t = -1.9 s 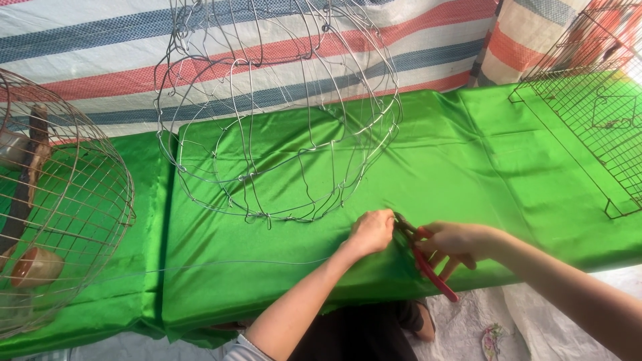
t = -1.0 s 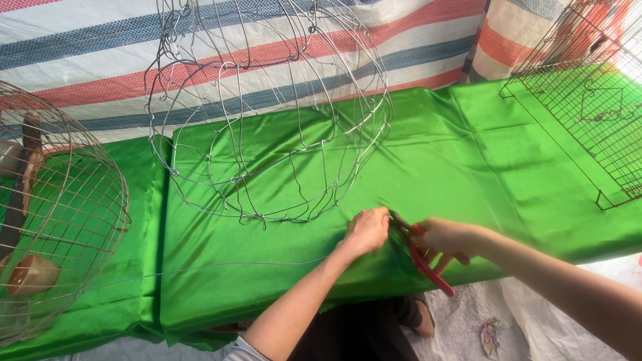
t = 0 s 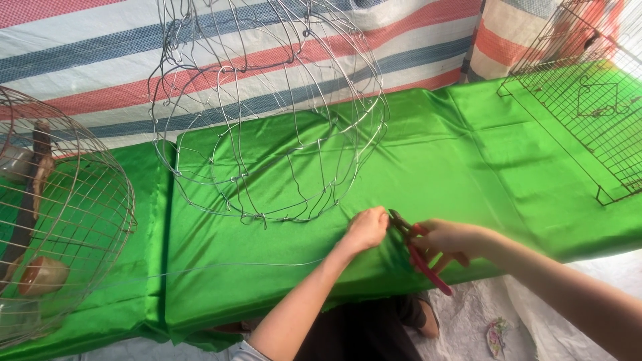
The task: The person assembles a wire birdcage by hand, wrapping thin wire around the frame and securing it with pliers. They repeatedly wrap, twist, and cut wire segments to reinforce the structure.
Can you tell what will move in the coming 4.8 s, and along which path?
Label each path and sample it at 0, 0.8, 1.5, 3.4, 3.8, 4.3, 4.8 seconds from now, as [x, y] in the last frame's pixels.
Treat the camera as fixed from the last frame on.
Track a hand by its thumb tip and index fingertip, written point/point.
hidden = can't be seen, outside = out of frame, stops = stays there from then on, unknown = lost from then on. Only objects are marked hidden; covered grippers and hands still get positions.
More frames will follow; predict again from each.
red-handled pliers: [414, 249] [459, 195] [439, 201] [439, 201] [439, 201] [434, 192] [438, 191]
long thin wire strand: [216, 266] [214, 255] [213, 238] [436, 358] [247, 83] [220, 87] [154, 96]
left hand: [384, 223]/[384, 231] [388, 212]/[392, 203] [381, 206]/[388, 204] [481, 323]/[471, 328] [312, 184]/[309, 194] [319, 160]/[300, 195] [297, 171]/[282, 203]
right hand: [412, 244]/[407, 249] [422, 179]/[418, 172] [406, 206]/[397, 205] unknown

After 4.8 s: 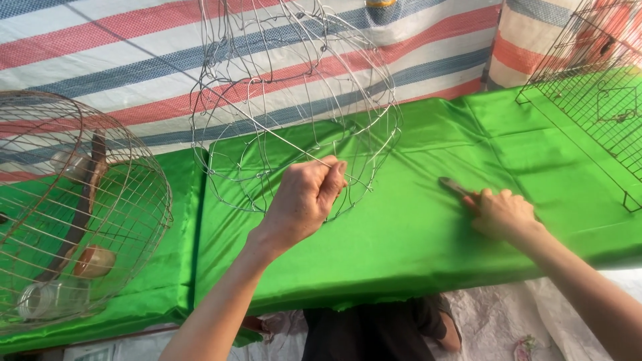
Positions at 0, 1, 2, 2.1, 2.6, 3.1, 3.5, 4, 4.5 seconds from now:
red-handled pliers: [471, 199] [357, 225] [312, 236] [312, 231] [317, 226] [319, 225] [320, 226] [318, 229] [315, 229]
long thin wire strand: [231, 104] [190, 104] [239, 93] [245, 94] [269, 96] [266, 97] [265, 98] [256, 93] [250, 86]
left hand: [344, 168]/[328, 198] [267, 174]/[265, 190] [241, 149]/[253, 139] [251, 152]/[262, 141] [267, 157]/[277, 146] [264, 156]/[274, 146] [266, 157]/[275, 147] [258, 157]/[269, 146] [248, 152]/[260, 139]
right hand: [471, 204]/[480, 202] [366, 240]/[366, 252] [325, 253]/[324, 256] [323, 249]/[323, 250] [331, 244]/[327, 230] [334, 243]/[331, 229] [334, 238]/[333, 224] [327, 236]/[335, 225] [326, 233]/[326, 216]

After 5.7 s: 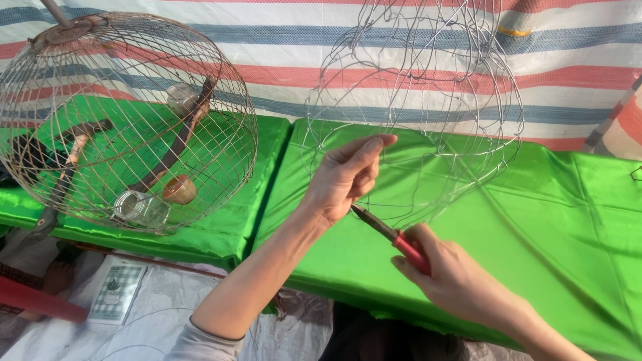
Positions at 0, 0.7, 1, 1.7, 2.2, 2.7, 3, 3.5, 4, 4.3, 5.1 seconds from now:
red-handled pliers: [399, 241] [385, 247] [383, 248] [392, 246] [399, 254] [397, 245] [396, 246] [395, 249] [397, 246] [400, 249] [398, 256]
long thin wire strand: [399, 80] [398, 82] [400, 83] [396, 101] [399, 107] [397, 108] [398, 108] [390, 109] [389, 106] [390, 107] [391, 101]
left hand: [379, 149]/[391, 143] [379, 151]/[391, 145] [381, 150]/[394, 144] [369, 165]/[377, 157] [386, 177]/[394, 173] [384, 178]/[392, 171] [385, 177]/[394, 171] [385, 178]/[393, 168] [381, 176]/[389, 166] [383, 176]/[391, 167] [377, 163]/[393, 157]
right hand: [395, 262]/[406, 252] [379, 258]/[384, 250] [374, 253]/[378, 243] [388, 259]/[390, 243] [398, 266]/[403, 247] [397, 258]/[406, 233] [397, 259]/[409, 241] [396, 262]/[404, 239] [399, 261]/[408, 240] [400, 260]/[414, 245] [399, 264]/[406, 255]

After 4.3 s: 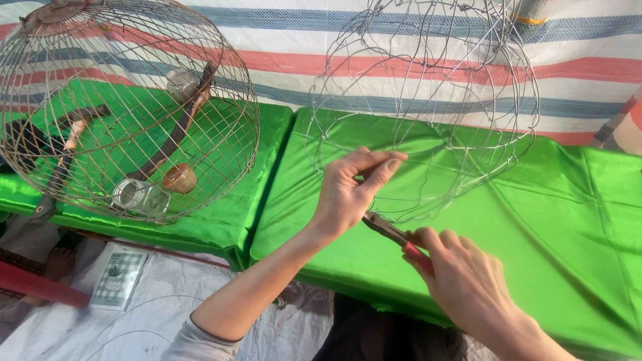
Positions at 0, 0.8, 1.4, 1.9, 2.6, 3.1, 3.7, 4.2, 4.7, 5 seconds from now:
red-handled pliers: [407, 245] [404, 252] [403, 260] [404, 258] [523, 245] [503, 250] stops
long thin wire strand: [401, 95] [403, 89] [405, 88] [403, 93] [427, 77] [394, 104] [449, 85] [416, 101] [261, 104] [185, 157]
left hand: [393, 169]/[402, 159] [387, 156]/[404, 149] [386, 154]/[402, 148] [394, 160]/[413, 154] [375, 159]/[400, 151] [311, 173]/[329, 167] [339, 187]/[345, 180] [346, 191]/[348, 183] [342, 187]/[345, 184] [339, 186]/[342, 185]
right hand: [407, 255]/[421, 240] [405, 259]/[412, 250] [398, 268]/[405, 259] [399, 270]/[404, 257] [522, 260]/[533, 236] [517, 198]/[505, 156] [400, 110]/[379, 117] [359, 150]/[345, 150] [448, 74]/[500, 20] [455, 104]/[491, 44]

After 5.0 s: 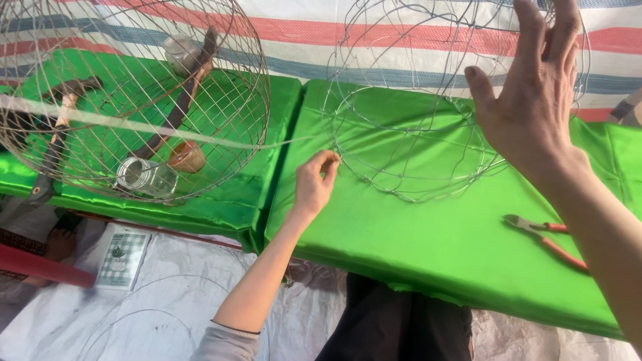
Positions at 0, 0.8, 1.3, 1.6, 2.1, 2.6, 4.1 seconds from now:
long thin wire strand: [171, 133] [350, 88] [350, 74] [344, 90] [356, 92] [317, 81] [238, 84]
left hand: [337, 164]/[341, 163] [341, 175]/[346, 175] [346, 176]/[351, 177] [346, 175]/[351, 174] [346, 174]/[353, 169] [346, 176]/[353, 174] [345, 170]/[351, 164]
right hand: [470, 72]/outside [330, 46]/[346, 1] [353, 72]/[354, 41] [345, 80]/[309, 84] [367, 103]/[399, 44] [398, 142]/[407, 158] [433, 107]/[422, 124]

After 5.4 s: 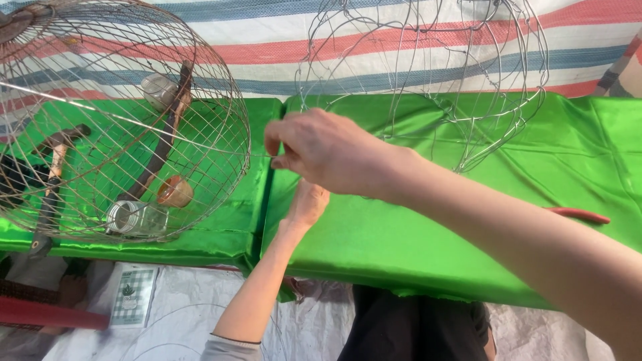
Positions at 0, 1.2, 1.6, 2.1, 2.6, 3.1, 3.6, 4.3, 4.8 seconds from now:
long thin wire strand: [150, 127] [293, 61] [319, 44] [337, 21] [353, 29] [371, 32] [383, 31] [340, 76] [342, 47]
left hand: [329, 184]/[331, 188] [310, 178]/[315, 169] [326, 107]/[324, 94] [341, 97]/[331, 93] [345, 103]/[342, 100] [342, 100]/[328, 86] [343, 102]/[346, 97] [342, 98]/[343, 105] [345, 73]/[346, 97]
right hand: [278, 162]/[276, 151] [305, 82]/[292, 100] [319, 72]/[307, 79] [322, 48]/[331, 69] [349, 3]/outside [402, 19]/[374, 15] [437, 20]/outside [371, 175]/[361, 172] [373, 219]/[365, 218]

